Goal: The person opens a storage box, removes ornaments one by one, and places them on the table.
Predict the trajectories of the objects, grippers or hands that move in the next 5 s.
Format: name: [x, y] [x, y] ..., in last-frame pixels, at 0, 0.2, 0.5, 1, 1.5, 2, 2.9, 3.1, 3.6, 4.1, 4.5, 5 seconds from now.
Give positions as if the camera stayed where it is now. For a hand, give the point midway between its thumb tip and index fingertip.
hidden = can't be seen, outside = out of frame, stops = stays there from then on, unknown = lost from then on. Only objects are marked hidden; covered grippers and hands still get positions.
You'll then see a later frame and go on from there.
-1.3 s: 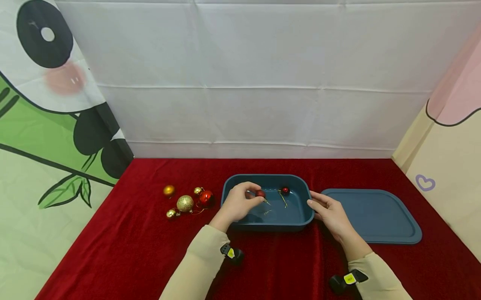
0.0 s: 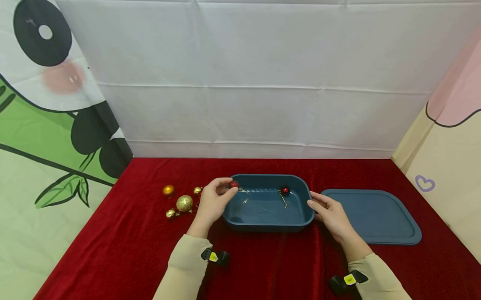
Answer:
small red ball ornament: [234, 185] [229, 183] [223, 181] [207, 180] [188, 181] [182, 182] [184, 188] [184, 189] [184, 190] hidden hidden hidden
left hand: [228, 184] [223, 182] [217, 180] [201, 180] [184, 179] [176, 180] [178, 185] [179, 185] [180, 190] [183, 190] [183, 185] [195, 180]

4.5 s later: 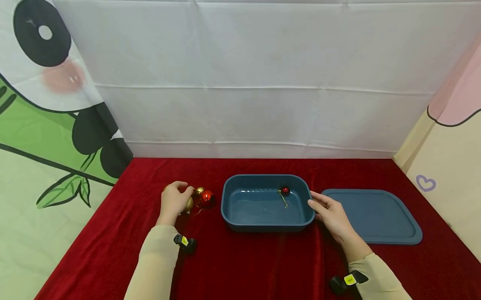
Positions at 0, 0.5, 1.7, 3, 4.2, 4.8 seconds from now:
left hand: [184, 185] [196, 181] [243, 184] [275, 191] [283, 195] [279, 197]

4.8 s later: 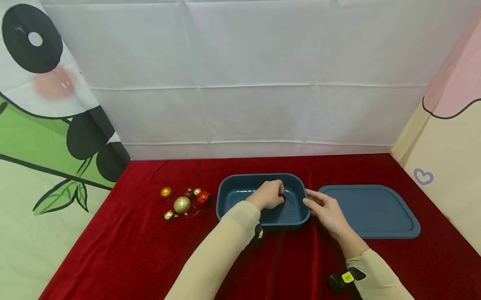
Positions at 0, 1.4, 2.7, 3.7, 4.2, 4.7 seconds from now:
small red ball ornament: hidden [272, 198] [254, 195] [226, 186] [209, 182] [199, 180]
left hand: [276, 196] [267, 197] [249, 193] [220, 184] [204, 181] [193, 179]

